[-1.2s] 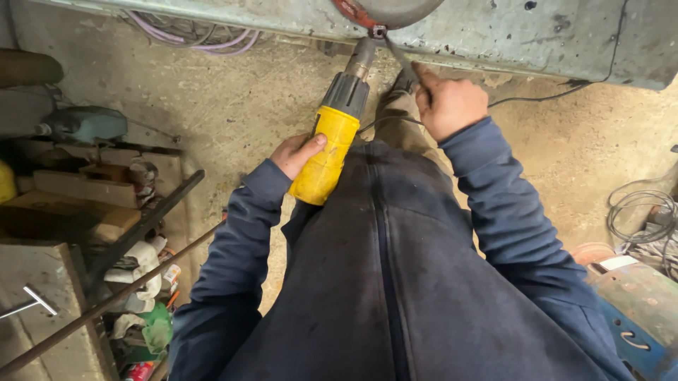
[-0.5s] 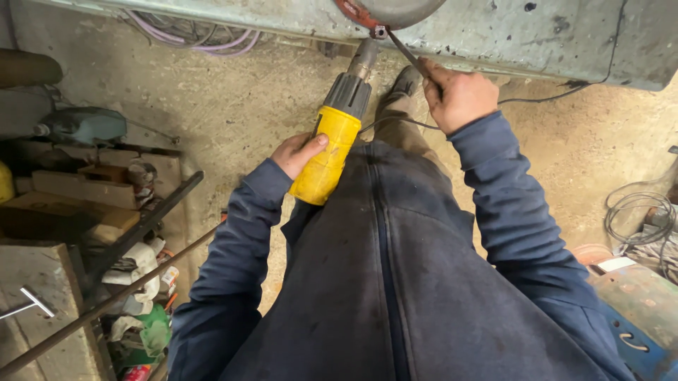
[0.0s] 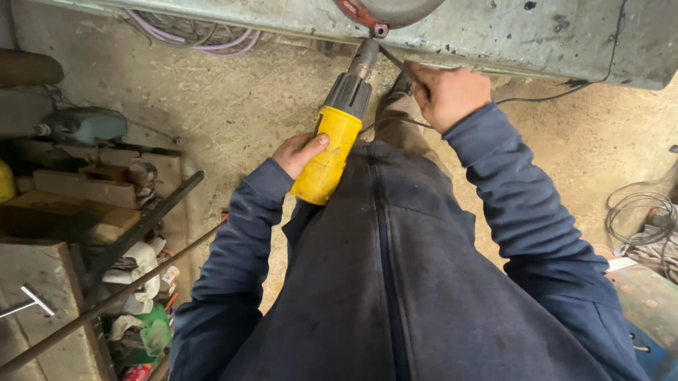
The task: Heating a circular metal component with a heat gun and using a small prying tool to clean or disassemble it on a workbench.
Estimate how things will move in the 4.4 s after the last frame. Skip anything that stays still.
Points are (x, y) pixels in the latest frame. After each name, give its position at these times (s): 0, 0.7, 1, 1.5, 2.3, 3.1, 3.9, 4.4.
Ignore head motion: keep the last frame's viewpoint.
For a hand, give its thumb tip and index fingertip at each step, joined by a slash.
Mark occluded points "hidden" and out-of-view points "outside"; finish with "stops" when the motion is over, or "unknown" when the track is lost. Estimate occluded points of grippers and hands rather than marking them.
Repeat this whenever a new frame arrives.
yellow heat gun: (338, 129) (337, 129) (337, 129) (342, 130) (340, 131) (351, 109) stops
thin metal prying tool: (400, 65) (414, 55) (409, 61) (413, 61) (436, 40) (423, 42) stops
left hand: (323, 138)/(334, 147) (323, 138)/(334, 145) (322, 136)/(335, 145) (327, 138)/(335, 148) (326, 140)/(336, 148) (334, 118)/(347, 130) stops
right hand: (420, 79)/(415, 57) (429, 82)/(425, 61) (430, 80)/(425, 63) (434, 86)/(431, 66) (457, 59)/(450, 37) (441, 68)/(435, 46) (442, 58)/(440, 41) (440, 63)/(436, 44)

